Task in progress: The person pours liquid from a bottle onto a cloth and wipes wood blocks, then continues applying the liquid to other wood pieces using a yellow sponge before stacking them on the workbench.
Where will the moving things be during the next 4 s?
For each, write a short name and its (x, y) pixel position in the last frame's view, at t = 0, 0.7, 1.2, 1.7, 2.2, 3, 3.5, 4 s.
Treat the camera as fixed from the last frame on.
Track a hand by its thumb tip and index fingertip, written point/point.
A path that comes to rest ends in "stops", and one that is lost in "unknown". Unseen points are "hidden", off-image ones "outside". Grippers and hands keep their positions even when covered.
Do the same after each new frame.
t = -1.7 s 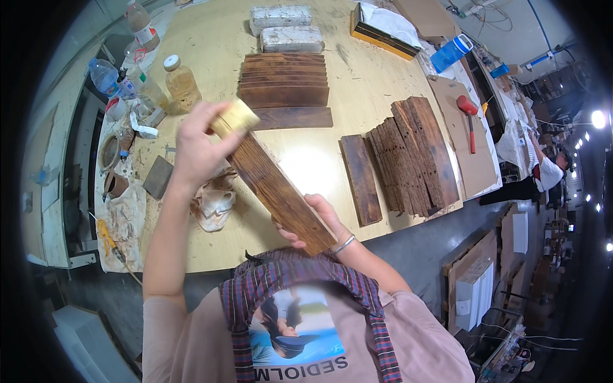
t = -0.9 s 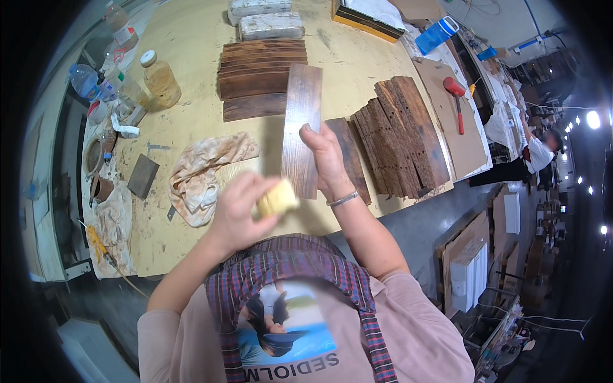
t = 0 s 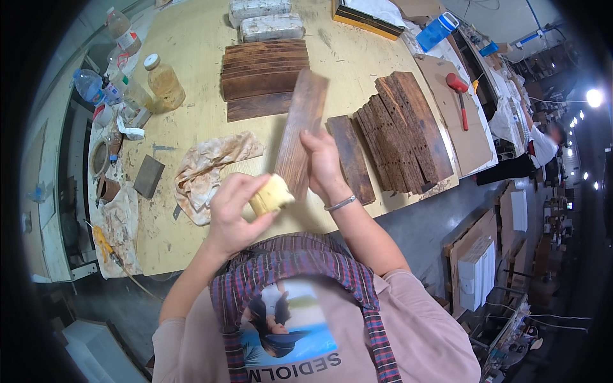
yellow sanding sponge: (271, 195) (201, 112) (232, 141) (272, 160) (240, 159) (221, 168) (214, 153) (235, 133)
dark stained wooden plank: (302, 134) (274, 171) (314, 152) (307, 149) (347, 148) (358, 157) stops
dark stained wooden plank: (263, 105) (263, 105) (263, 105) (263, 105) (263, 105) (255, 97) (278, 106) (265, 155)
left hand: (271, 211)/(269, 178) (208, 122)/(196, 102) (236, 150)/(229, 131) (277, 175)/(269, 147) (242, 167)/(237, 154) (222, 176)/(219, 160) (215, 165)/(211, 148) (239, 144)/(230, 121)
right hand: (301, 132)/(296, 124) (283, 188)/(277, 173) (319, 143)/(297, 140) (318, 129)/(288, 141) (340, 165)/(365, 145) (292, 125)/(291, 104) (296, 136)/(285, 132) (281, 160)/(265, 153)

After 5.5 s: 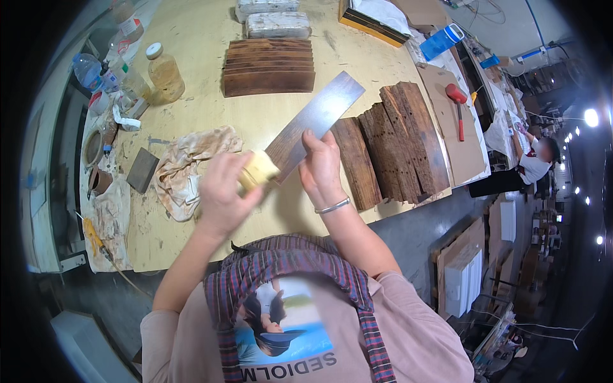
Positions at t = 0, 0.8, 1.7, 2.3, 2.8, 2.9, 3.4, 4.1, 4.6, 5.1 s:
yellow sanding sponge: (258, 170) (290, 186) (219, 103) (228, 158) (209, 161) (210, 163) (215, 172) (212, 149) (193, 143) (195, 141)
dark stained wooden plank: (313, 127) (327, 131) (279, 172) (356, 156) (355, 170) stops
stack of dark wooden planks: (268, 67) (268, 67) (268, 67) (268, 67) (268, 67) (266, 66) (269, 71) (266, 74) (268, 72) (271, 97)
left hand: (257, 183)/(250, 155) (287, 199)/(284, 170) (226, 113)/(213, 96) (230, 165)/(225, 152) (210, 171)/(207, 158) (211, 170)/(208, 157) (217, 179)/(210, 165) (212, 158)/(206, 140) (195, 149)/(189, 138) (197, 147)/(191, 136)
right hand: (308, 129)/(308, 119) (341, 113)/(300, 113) (295, 159)/(245, 175) (348, 164)/(367, 157) (286, 116)/(290, 76) (281, 101)/(282, 59) (266, 70)/(274, 36) (271, 95)/(258, 58) (267, 96)/(262, 61) (272, 108)/(262, 75)

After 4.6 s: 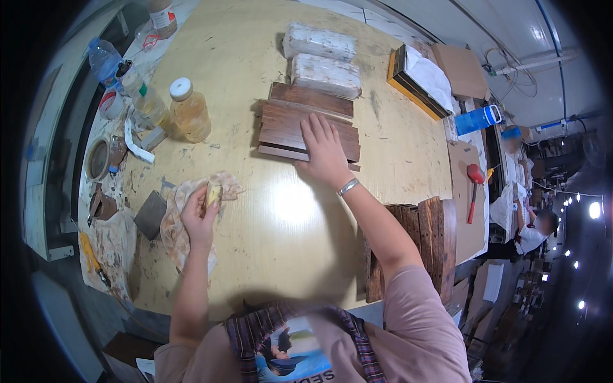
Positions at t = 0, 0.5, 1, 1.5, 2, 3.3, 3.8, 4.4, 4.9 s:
yellow sanding sponge: (213, 194) (214, 194) (215, 191) (216, 193) (218, 199) (220, 189) (279, 249) (241, 256) (273, 284)
stack of dark wooden planks: (306, 132) (304, 163) (298, 206) (293, 225) (293, 225) (293, 225) (294, 232) (309, 303) (309, 303)
small bunch of dark wooden planks: hidden (304, 116) (304, 116) (304, 116) (302, 106) (304, 221) (298, 220) hidden hidden
dark stained wooden plank: hidden hidden hidden hidden hidden hidden hidden (284, 227) (311, 244)
left hand: (214, 202)/(208, 187) (216, 201)/(211, 187) (216, 199)/(211, 185) (216, 201)/(210, 186) (218, 209)/(211, 194) (219, 198)/(214, 185) (267, 265)/(277, 239) (221, 261)/(244, 235) (270, 300)/(272, 272)
right hand: (300, 162)/(304, 121) (303, 179)/(301, 140) (296, 219)/(279, 188) (295, 188)/(300, 148) (311, 131)/(305, 106) (319, 224)/(309, 206) (324, 202)/(314, 213) (304, 240)/(308, 247) (317, 249)/(321, 253)

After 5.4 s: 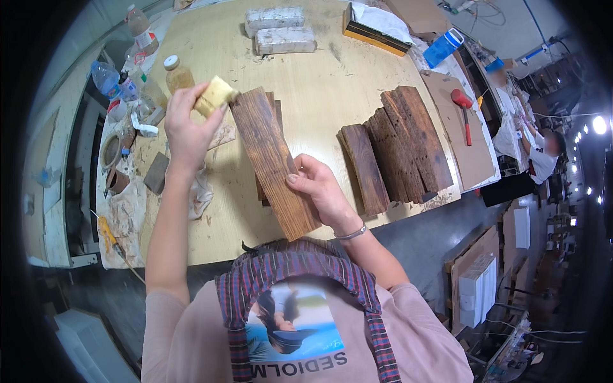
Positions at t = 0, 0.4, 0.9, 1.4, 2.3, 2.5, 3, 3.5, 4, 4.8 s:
yellow sanding sponge: (216, 97) (278, 177) (264, 108) (235, 101) (255, 97) (238, 108) (233, 137) (219, 153) (276, 139) (260, 111)
dark stained wooden plank: (275, 163) (326, 129) (302, 149) (311, 150) (304, 165) (320, 161) (366, 161) (370, 169) stops
dark stained wooden plank: hidden (271, 146) (271, 146) (271, 146) (271, 146) (271, 146) (271, 146) (283, 139) (297, 151) (292, 161)
left hand: (220, 109)/(206, 86) (274, 194)/(273, 159) (263, 124)/(255, 89) (237, 115)/(227, 90) (258, 109)/(249, 88) (241, 118)/(235, 101) (235, 147)/(233, 130) (220, 163)/(217, 146) (273, 154)/(271, 124) (260, 125)/(252, 97)
right hand: (287, 175)/(292, 174) (327, 140)/(334, 145) (307, 176)/(318, 177) (318, 177)/(320, 176) (307, 187)/(287, 206) (326, 177)/(298, 196) (349, 177)/(367, 164) (279, 157)/(297, 141) (303, 159)/(297, 145) (299, 181)/(294, 160)

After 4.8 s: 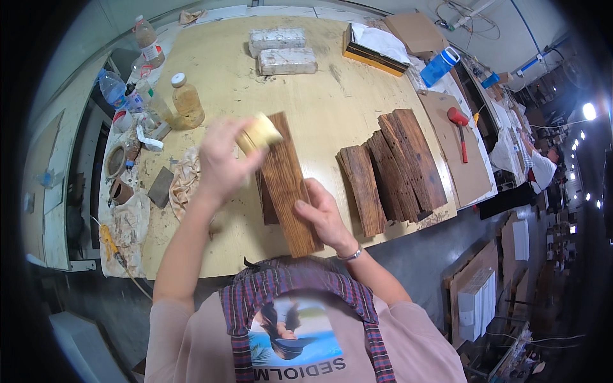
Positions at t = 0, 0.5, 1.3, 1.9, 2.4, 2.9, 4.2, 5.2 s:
yellow sanding sponge: (258, 135) (242, 120) (307, 205) (237, 111) (259, 137) (303, 200) (225, 186) (226, 127)
dark stained wooden plank: (289, 184) (286, 185) (317, 165) (291, 180) (310, 168) (329, 155) (367, 188) (367, 188)
dark stained wooden plank: hidden hidden (271, 155) (271, 155) (271, 155) (271, 155) (273, 174) (277, 186)
left hand: (258, 149)/(250, 122) (246, 131)/(238, 110) (305, 219)/(304, 188) (241, 118)/(232, 105) (265, 146)/(256, 127) (302, 212)/(301, 184) (227, 196)/(220, 177) (234, 146)/(224, 123)
right hand: (296, 202)/(291, 182) (295, 209)/(294, 190) (310, 167)/(290, 169) (312, 173)/(275, 205) (323, 165)/(293, 170) (344, 150)/(316, 142) (280, 181)/(286, 184) (290, 193)/(285, 180)

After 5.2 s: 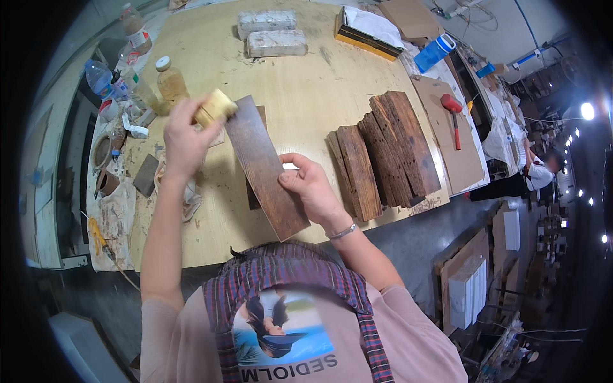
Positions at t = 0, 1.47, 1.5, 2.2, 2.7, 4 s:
yellow sanding sponge: (216, 108) (263, 172) (270, 185) (200, 222) stops
dark stained wooden plank: (266, 169) (316, 121) (314, 120) (273, 136) (260, 166) (261, 166)
left hand: (222, 127)/(213, 104) (263, 184)/(257, 154) (263, 193)/(259, 164) (242, 188)/(246, 187) (237, 207)/(240, 212) (183, 205)/(180, 197)
right hand: (280, 176)/(275, 162) (314, 133)/(326, 127) (314, 133)/(326, 126) (277, 151)/(288, 141) (282, 172)/(290, 179) (256, 145)/(259, 145)

